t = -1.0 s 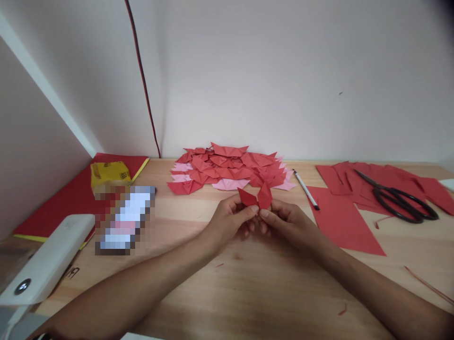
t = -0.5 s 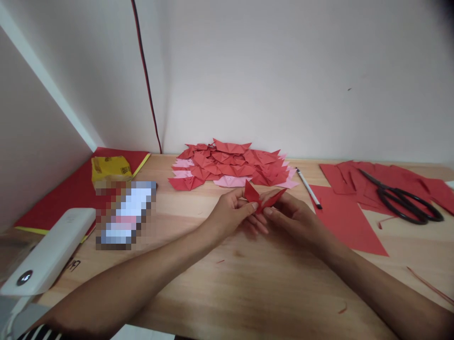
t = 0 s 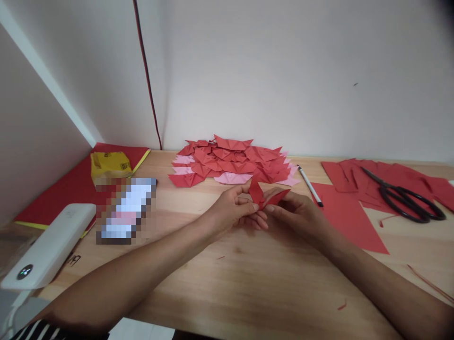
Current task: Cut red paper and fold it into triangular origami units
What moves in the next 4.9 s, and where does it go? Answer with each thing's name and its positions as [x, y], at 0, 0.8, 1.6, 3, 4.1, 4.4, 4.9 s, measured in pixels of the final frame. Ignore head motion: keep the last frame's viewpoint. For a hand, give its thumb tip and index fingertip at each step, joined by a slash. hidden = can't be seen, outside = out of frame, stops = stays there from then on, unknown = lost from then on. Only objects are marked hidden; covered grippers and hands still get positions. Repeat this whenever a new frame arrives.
left hand: [265, 206]/[261, 193] [267, 207]/[258, 191] [269, 210]/[259, 191] [267, 206]/[265, 197] [272, 214]/[268, 222] [269, 211]/[265, 219] [268, 211]/[265, 219]
right hand: [265, 207]/[264, 207] [264, 204]/[268, 207] [262, 204]/[266, 207] [267, 199]/[274, 212] [268, 200]/[273, 212] [265, 206]/[268, 211] [267, 203]/[268, 209]

